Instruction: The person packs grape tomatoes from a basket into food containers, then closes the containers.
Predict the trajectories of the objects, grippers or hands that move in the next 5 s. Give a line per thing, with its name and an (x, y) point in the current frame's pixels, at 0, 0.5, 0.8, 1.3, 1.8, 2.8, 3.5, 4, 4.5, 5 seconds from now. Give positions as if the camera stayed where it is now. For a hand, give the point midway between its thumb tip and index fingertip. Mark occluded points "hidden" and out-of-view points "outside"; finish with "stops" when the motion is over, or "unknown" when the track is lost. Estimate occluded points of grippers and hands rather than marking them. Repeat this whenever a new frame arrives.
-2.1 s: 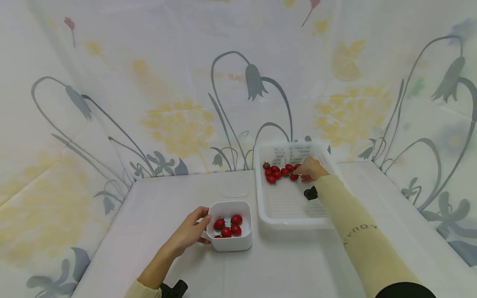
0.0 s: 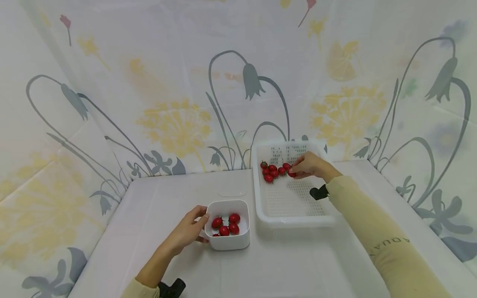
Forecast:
red grape tomato: (292, 174) (289, 174) (289, 175) (287, 174) (285, 176) (278, 185) (267, 195) (255, 205) (247, 209) (229, 217)
right hand: (291, 171) (289, 171) (289, 172) (288, 171) (287, 171) (279, 183) (269, 193) (256, 202) (248, 206) (231, 215)

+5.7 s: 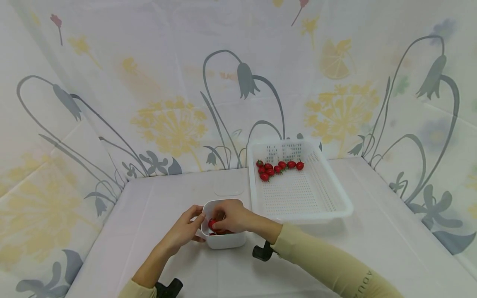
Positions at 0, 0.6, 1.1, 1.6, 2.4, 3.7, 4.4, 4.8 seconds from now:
right hand: (215, 224) (214, 230) (215, 225) (222, 220) (233, 216) (263, 192) (282, 177) (286, 172)

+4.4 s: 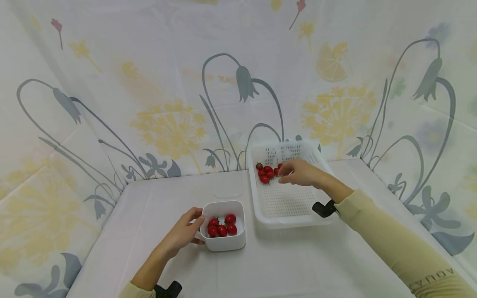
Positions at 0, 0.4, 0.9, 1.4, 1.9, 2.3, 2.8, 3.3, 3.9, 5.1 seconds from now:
right hand: (281, 179) (285, 174) (282, 170) (278, 171) (274, 176) (272, 179) (268, 181) stops

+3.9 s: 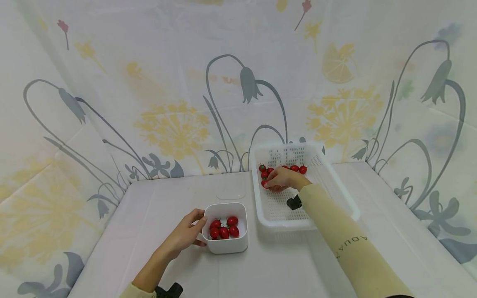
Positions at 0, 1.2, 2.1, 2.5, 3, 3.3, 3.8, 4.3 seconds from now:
red grape tomato: (265, 184) (266, 181) (266, 186) (265, 188) (256, 198) (248, 202) (236, 209) (226, 211)
right hand: (268, 185) (269, 184) (270, 188) (268, 191) (259, 200) (252, 205) (239, 212) (229, 213)

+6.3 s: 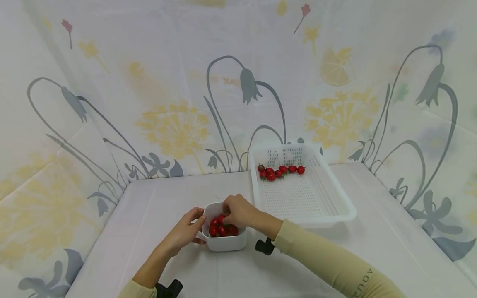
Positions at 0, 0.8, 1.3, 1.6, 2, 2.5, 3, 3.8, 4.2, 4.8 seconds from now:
right hand: (226, 218) (242, 203) (271, 177) (281, 169) (288, 166) (287, 165) (282, 169) (280, 177) (281, 176) (285, 173)

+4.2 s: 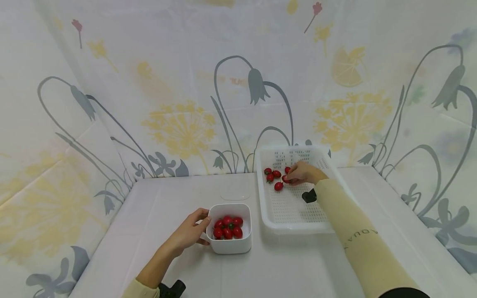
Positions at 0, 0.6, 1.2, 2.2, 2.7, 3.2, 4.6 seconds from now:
red grape tomato: (285, 179) (290, 176) (291, 177) (290, 181) (285, 187) (280, 192) (248, 208)
right hand: (287, 179) (292, 175) (292, 176) (292, 181) (287, 186) (282, 192) (251, 207)

